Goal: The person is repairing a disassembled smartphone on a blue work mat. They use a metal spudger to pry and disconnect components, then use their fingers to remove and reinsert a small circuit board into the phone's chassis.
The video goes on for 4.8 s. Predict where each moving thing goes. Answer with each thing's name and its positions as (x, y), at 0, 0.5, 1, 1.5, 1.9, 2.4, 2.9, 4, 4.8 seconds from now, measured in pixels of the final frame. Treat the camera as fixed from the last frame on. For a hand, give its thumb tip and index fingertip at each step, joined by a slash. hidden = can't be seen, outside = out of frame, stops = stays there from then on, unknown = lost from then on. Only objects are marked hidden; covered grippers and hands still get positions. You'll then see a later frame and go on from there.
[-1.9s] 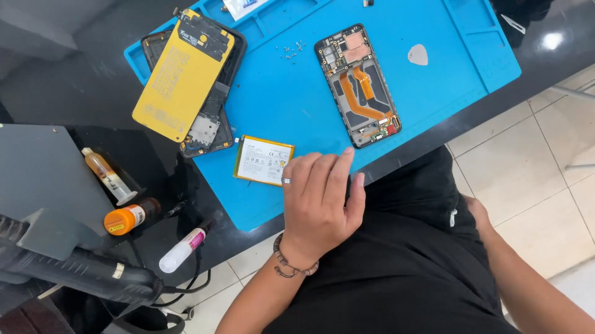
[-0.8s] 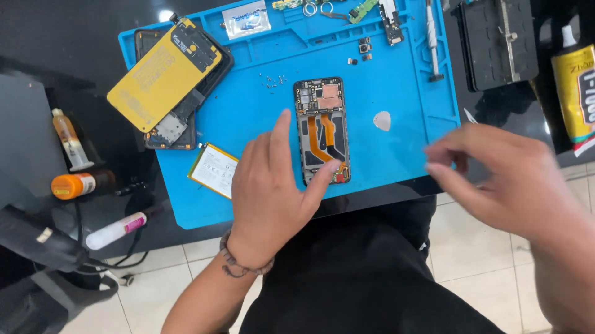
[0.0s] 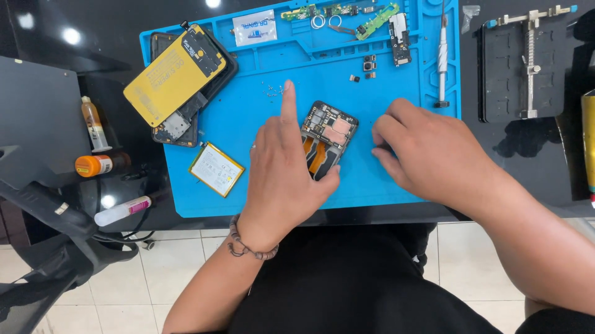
opened smartphone chassis: (323, 144) (315, 145) (324, 156) (322, 166) (327, 164) (322, 166) (323, 173) (322, 171) (325, 176)
teardrop-shaped metal pry pick: hidden hidden (358, 147) (370, 147) hidden hidden hidden hidden (357, 143)
left hand: (340, 163)/(286, 86) (324, 169)/(292, 105) (342, 174)/(295, 110) (325, 172)/(295, 119) (328, 174)/(303, 125) (328, 177)/(304, 124) (324, 177)/(311, 122) (319, 180)/(306, 122) (315, 178)/(303, 125)
right hand: (378, 154)/(382, 141) (385, 158)/(386, 143) (363, 147)/(366, 138) (376, 143)/(381, 137) (346, 135)/(358, 124) (315, 127)/(321, 128) (324, 135)/(328, 128) (322, 135)/(324, 133) (315, 135)/(313, 135)

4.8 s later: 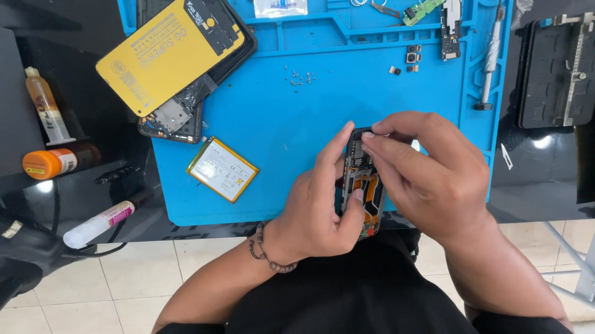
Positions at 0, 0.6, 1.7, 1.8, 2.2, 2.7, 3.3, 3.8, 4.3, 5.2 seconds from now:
small black camera module: hidden hidden hidden hidden hidden hidden (366, 156) (363, 164) (406, 62) (388, 50)
left hand: (359, 189)/(350, 127) (360, 190)/(355, 129) (358, 164)/(354, 138) (357, 163)/(352, 141) (354, 161)/(349, 143) (351, 160)/(349, 137) (353, 165)/(358, 150) (350, 166)/(360, 152) (366, 171)/(358, 128) (367, 173)/(351, 123)
right hand: (370, 141)/(369, 141) (391, 154)/(402, 147) (490, 234)/(465, 152) (485, 229)/(458, 153) (488, 202)/(446, 135) (461, 191)/(436, 132) (373, 153)/(380, 148) (365, 151)/(369, 153) (418, 56)/(426, 56) (396, 47)/(417, 49)

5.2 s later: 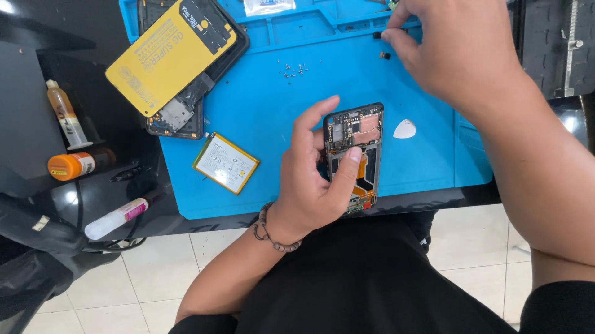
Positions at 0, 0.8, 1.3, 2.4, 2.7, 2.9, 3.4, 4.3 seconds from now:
opened smartphone chassis: (354, 157) (363, 145) stops
teardrop-shaped metal pry pick: (404, 129) (404, 129) (404, 129) (399, 120) (398, 117) (397, 117) (396, 116) (403, 117)
left hand: (358, 151)/(340, 105) (363, 156)/(333, 91) (361, 152)/(334, 93) (359, 153)/(333, 99) (363, 158)/(337, 102) (363, 159)/(338, 105) (363, 160)/(338, 105) (365, 156)/(338, 100)
right hand: (386, 32)/(406, 31) (388, 147)/(410, 116) (414, 143)/(428, 114) (403, 117)/(408, 110) (405, 111)/(412, 105) (405, 110)/(410, 104) (402, 110)/(404, 100) (396, 121)/(400, 106)

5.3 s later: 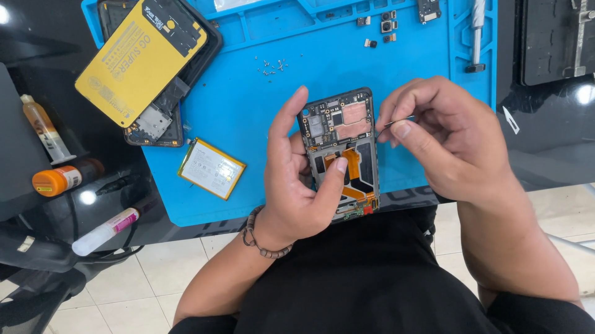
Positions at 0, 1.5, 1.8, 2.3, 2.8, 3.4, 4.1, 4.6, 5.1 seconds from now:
teardrop-shaped metal pry pick: (398, 122) (388, 130) (386, 127) (386, 125) (383, 126) (382, 124) (397, 122) (376, 144) (371, 147)
left hand: (343, 159)/(305, 93) (344, 161)/(308, 107) (345, 162)/(304, 105) (351, 167)/(307, 116) (356, 172)/(310, 124) (351, 167)/(304, 111) (346, 161)/(291, 96) (346, 161)/(307, 99) (328, 153)/(309, 103)
right hand: (397, 125)/(396, 122) (388, 130)/(406, 126) (381, 128)/(398, 126) (383, 126)/(401, 126) (382, 126)/(400, 131) (378, 131)/(390, 124) (392, 125)/(410, 120) (375, 139)/(388, 148) (371, 150)/(384, 156)

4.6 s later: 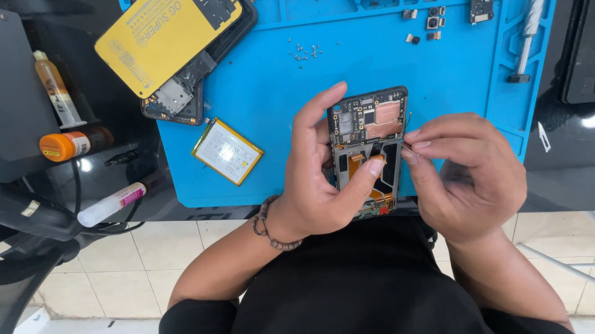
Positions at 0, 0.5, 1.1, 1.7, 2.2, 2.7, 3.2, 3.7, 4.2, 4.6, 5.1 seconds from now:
teardrop-shaped metal pry pick: (409, 147) (404, 149) (411, 151) (415, 150) (412, 147) (404, 152) (396, 151) (392, 151) stops
left hand: (378, 161)/(346, 90) (360, 150)/(347, 95) (353, 151)/(346, 96) (352, 149)/(346, 101) (358, 154)/(349, 97) (374, 156)/(348, 90) (377, 165)/(349, 101) (377, 167)/(348, 104) (378, 164)/(350, 97) (378, 161)/(350, 93) (380, 159)/(349, 89)
right hand: (409, 141)/(422, 152) (403, 152)/(417, 160) (409, 151)/(426, 158) (417, 146)/(433, 150) (413, 147)/(424, 152) (410, 144)/(424, 159) (407, 148)/(407, 159) (410, 149)/(400, 155) (408, 158)/(404, 161) stops

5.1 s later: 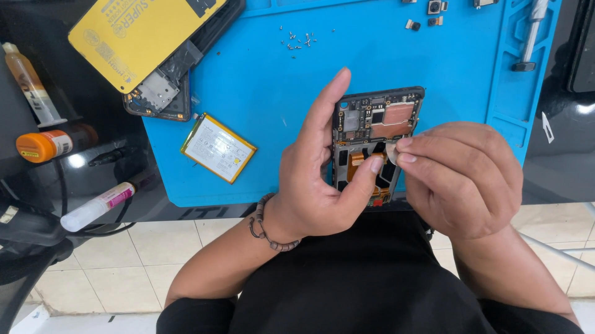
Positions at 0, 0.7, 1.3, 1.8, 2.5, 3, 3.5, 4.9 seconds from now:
opened smartphone chassis: (372, 145) (372, 146) (374, 149) (373, 146) (367, 151) (372, 156) (376, 155) (379, 156)
teardrop-shaped metal pry pick: (391, 151) (392, 152) (396, 153) (475, 107) (458, 108) stops
silver precision screwdriver: (536, 17) (536, 17) (536, 17) (536, 17) (539, 16) (540, 65) (541, 106) (434, 154)
left hand: (379, 157)/(346, 82) (378, 155)/(345, 76) (380, 157)/(349, 75) (378, 158)/(357, 86) (354, 147)/(341, 86) (355, 149)/(350, 94) (367, 153)/(357, 87) (357, 146)/(358, 88)
right hand: (406, 158)/(405, 157) (404, 159)/(406, 156) (401, 152)/(410, 157) (475, 103)/(490, 111) (506, 55)/(542, 53) unknown

